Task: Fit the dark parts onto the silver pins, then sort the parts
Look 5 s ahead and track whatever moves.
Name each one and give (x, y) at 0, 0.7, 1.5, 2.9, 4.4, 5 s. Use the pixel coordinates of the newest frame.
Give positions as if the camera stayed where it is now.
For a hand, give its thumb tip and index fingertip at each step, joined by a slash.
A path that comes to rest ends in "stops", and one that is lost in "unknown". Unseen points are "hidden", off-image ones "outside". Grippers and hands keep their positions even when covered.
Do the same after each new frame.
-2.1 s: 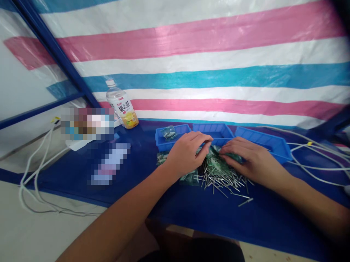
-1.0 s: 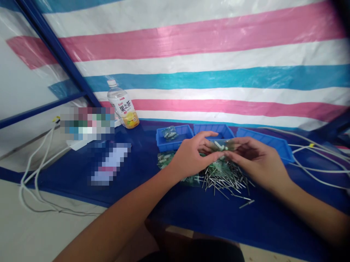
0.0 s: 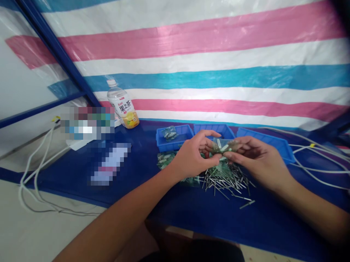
small green plastic bag of parts: (221, 146) (222, 143) (175, 133) hidden (171, 140) (171, 140)
left hand: (222, 158)/(222, 139) (221, 153)/(218, 136) (171, 131)/(176, 130) (185, 131)/(184, 131) (219, 156)/(217, 145) (220, 157)/(217, 144)
right hand: (227, 155)/(230, 146) (225, 153)/(231, 146) (226, 155)/(222, 149) (225, 160)/(220, 156) (226, 159)/(223, 150) (226, 157)/(223, 152)

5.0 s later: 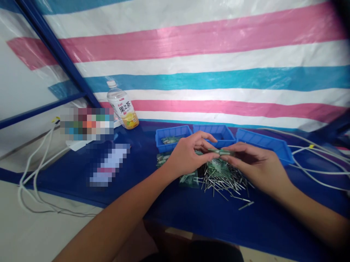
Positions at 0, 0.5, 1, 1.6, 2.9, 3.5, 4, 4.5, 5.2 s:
small green plastic bag of parts: (219, 152) (220, 152) (214, 144) (223, 145) hidden hidden (172, 139) stops
small green plastic bag of parts: (218, 167) (218, 167) (218, 167) (218, 167) (218, 167) (220, 164) (224, 153) (227, 150) (227, 151)
left hand: (219, 157)/(216, 145) (228, 166)/(228, 148) (216, 150)/(220, 142) (219, 151)/(219, 137) (182, 135)/(183, 135) (192, 135)/(194, 136) (220, 157)/(229, 149) (222, 157)/(220, 145) (221, 153)/(218, 138)
right hand: (225, 158)/(223, 153) (227, 156)/(227, 149) (227, 153)/(227, 142) (231, 150)/(230, 147) (231, 153)/(222, 147) (219, 169)/(209, 164) (227, 156)/(227, 153) (227, 156)/(228, 147) (224, 158)/(223, 147)

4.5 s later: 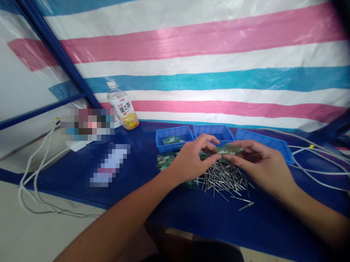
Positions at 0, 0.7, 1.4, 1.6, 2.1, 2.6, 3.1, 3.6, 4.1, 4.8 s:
small green plastic bag of parts: (227, 151) (227, 151) (228, 149) (227, 149) (225, 146) (216, 142) (217, 152) (223, 148) (212, 145) (190, 141)
left hand: (222, 157)/(220, 145) (221, 154)/(218, 138) (222, 156)/(221, 142) (222, 156)/(219, 140) (220, 151)/(218, 137) (222, 153)/(222, 146) (222, 157)/(227, 153) (220, 152)/(224, 145) (218, 151)/(222, 144) (187, 137)/(187, 140)
right hand: (227, 157)/(228, 148) (224, 159)/(223, 148) (225, 157)/(226, 150) (226, 156)/(227, 150) (228, 152)/(231, 149) (233, 151)/(224, 144) (228, 156)/(224, 151) (228, 154)/(228, 151) (230, 154)/(221, 146) (216, 170)/(208, 162)

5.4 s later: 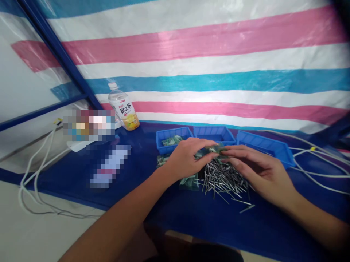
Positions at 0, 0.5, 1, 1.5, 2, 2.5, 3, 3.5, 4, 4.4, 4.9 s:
small green plastic bag of parts: (211, 151) (220, 151) (223, 151) (220, 150) (221, 152) (219, 153) (218, 154) (219, 154) (223, 154) stops
left hand: (217, 155)/(220, 148) (222, 159)/(220, 147) (222, 159)/(222, 141) (220, 159)/(220, 145) (221, 160)/(223, 144) (223, 160)/(222, 145) (222, 159)/(220, 147) (219, 157)/(222, 146) (226, 163)/(222, 140) (221, 159)/(219, 145) (222, 160)/(221, 146)
right hand: (231, 162)/(223, 157) (225, 160)/(226, 149) (224, 161)/(228, 152) (224, 162)/(227, 151) (224, 162)/(226, 153) (225, 161)/(224, 155) (224, 162)/(222, 155) (223, 164)/(223, 155) (225, 162)/(226, 153) (224, 162)/(224, 154) (226, 161)/(225, 157)

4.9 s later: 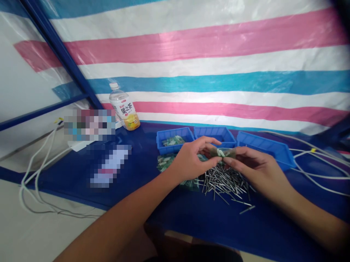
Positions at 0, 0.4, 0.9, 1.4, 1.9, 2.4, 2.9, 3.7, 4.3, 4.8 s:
small green plastic bag of parts: (223, 153) (212, 143) (199, 142) (188, 141) (178, 140) (178, 140) (178, 140) (178, 140) (178, 140) hidden
small green plastic bag of parts: hidden hidden (199, 157) (204, 155) (211, 153) (221, 153) (226, 155) (227, 153) (228, 154) (182, 138)
left hand: (222, 161)/(221, 146) (208, 149)/(211, 140) (185, 138)/(190, 138) (201, 147)/(209, 144) (217, 156)/(222, 144) (222, 159)/(221, 139) (222, 162)/(221, 142) (222, 162)/(221, 146) (221, 160)/(225, 146) (185, 134)/(189, 133)
right hand: (226, 161)/(225, 158) (226, 159)/(225, 152) (225, 162)/(221, 165) (225, 162)/(216, 155) (230, 163)/(220, 156) (226, 161)/(226, 152) (225, 164)/(224, 157) (227, 161)/(226, 152) (226, 161)/(225, 153) (223, 165)/(220, 162)

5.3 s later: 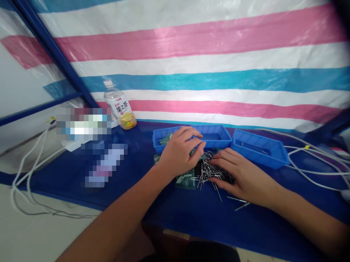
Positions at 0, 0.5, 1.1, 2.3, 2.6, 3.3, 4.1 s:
thin silver pin: hidden hidden (217, 152) (219, 151) (210, 146) (215, 150) (254, 135)
left hand: (203, 146)/(205, 149) (211, 151)/(215, 152) (216, 161)/(216, 155) (214, 157)/(223, 149) (209, 149)/(216, 139) (213, 153)/(213, 148) (201, 143)/(207, 134)
right hand: (212, 180)/(207, 168) (219, 163)/(217, 163) (223, 156)/(221, 154) (223, 161)/(219, 158) (220, 164)/(213, 158) (224, 157)/(216, 144) (255, 136)/(257, 135)

